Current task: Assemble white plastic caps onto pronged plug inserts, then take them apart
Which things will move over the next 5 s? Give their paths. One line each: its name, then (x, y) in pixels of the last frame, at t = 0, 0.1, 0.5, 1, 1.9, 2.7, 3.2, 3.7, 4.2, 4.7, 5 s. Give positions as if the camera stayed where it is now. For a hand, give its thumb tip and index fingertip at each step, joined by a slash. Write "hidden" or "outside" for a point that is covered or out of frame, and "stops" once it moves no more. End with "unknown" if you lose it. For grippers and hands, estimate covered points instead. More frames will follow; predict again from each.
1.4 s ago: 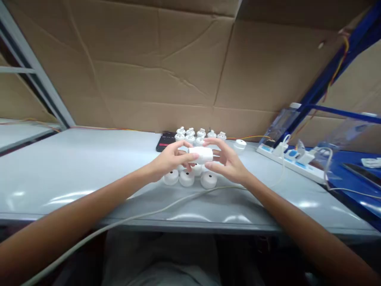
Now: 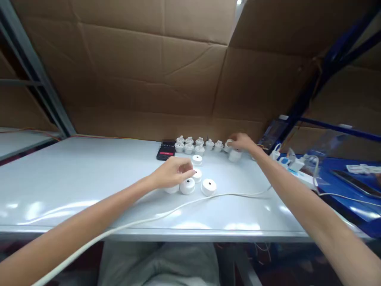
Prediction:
white pronged plug insert: (218, 146) (218, 146) (218, 146) (210, 162) (209, 164) (205, 160) (205, 166) (201, 166) stops
round white plastic cap: (208, 187) (208, 187) (208, 187) (208, 187) (185, 155) (194, 160) (193, 164) (189, 166) (192, 162) stops
left hand: (195, 172)/(189, 176) (194, 171)/(189, 176) (192, 171)/(187, 176) (192, 171)/(191, 173) (192, 158)/(186, 152) (199, 168)/(198, 157) (202, 159)/(195, 162) (197, 155)/(194, 167) (200, 162)/(193, 159) (200, 173)/(195, 163) (201, 163)/(192, 161)
right hand: (229, 143)/(228, 140) (227, 145)/(228, 144) (222, 147)/(217, 141) (213, 158)/(210, 155) (210, 173)/(205, 163) (203, 165)/(201, 157) (201, 173)/(204, 151) (197, 176)/(200, 162) (202, 161)/(197, 157) (200, 157)/(196, 166) (200, 158)/(197, 164)

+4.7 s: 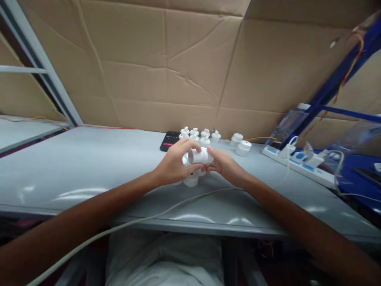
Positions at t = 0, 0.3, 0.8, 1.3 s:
white pronged plug insert: (207, 156) (206, 155) (203, 153) (223, 149)
round white plastic cap: (196, 156) (196, 155) (193, 154) (224, 145)
left hand: (205, 165)/(199, 155) (206, 154)/(197, 152) (200, 162)/(199, 150) (193, 156)/(195, 143)
right hand: (205, 148)/(200, 158) (205, 149)/(202, 156) (200, 161)/(199, 147) (222, 148)/(222, 144)

